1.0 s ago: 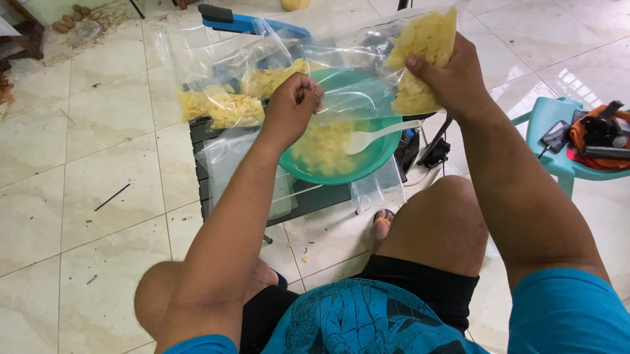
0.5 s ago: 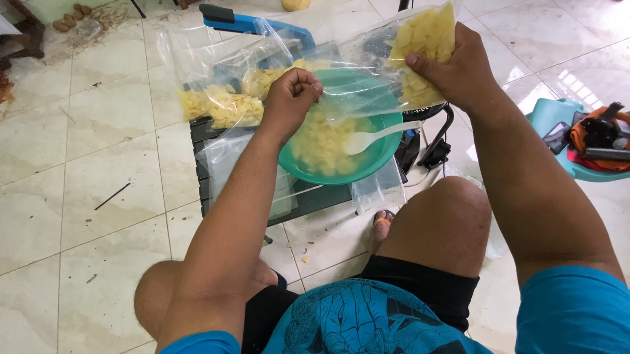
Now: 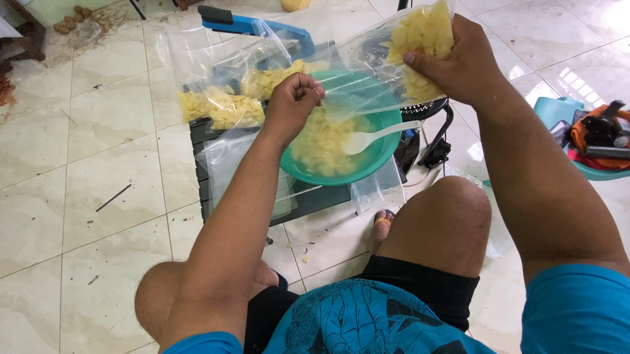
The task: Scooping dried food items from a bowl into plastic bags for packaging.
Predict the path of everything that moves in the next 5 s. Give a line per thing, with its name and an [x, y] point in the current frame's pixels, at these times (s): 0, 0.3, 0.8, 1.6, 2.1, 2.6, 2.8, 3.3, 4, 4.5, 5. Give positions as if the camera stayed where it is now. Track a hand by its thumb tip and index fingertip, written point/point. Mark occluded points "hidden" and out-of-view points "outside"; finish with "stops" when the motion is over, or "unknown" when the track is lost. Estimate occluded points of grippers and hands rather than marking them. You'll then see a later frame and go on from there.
clear plastic bag of yellow slices: [392, 63] [391, 61] [389, 61] [388, 56] [390, 54] [379, 66] [341, 88] [227, 119] [231, 157] [228, 156] [225, 112]
left hand: [322, 88]/[320, 89] [323, 91]/[322, 91] [326, 94]/[325, 96] [326, 96]/[323, 89] [344, 110]/[348, 112] [325, 31]/[318, 34] [321, 22]/[309, 13] [179, 177]/[184, 108] [229, 192]/[213, 173] [232, 187]/[218, 174] [183, 175]/[177, 147]
right hand: [404, 58]/[422, 45] [404, 57]/[422, 40] [405, 58]/[423, 39] [402, 55]/[421, 36] [405, 50]/[423, 29] [403, 106]/[396, 84] [381, 128]/[363, 105] [255, 124]/[251, 125] [262, 139]/[256, 136] [250, 128]/[245, 123] [262, 156]/[261, 134]

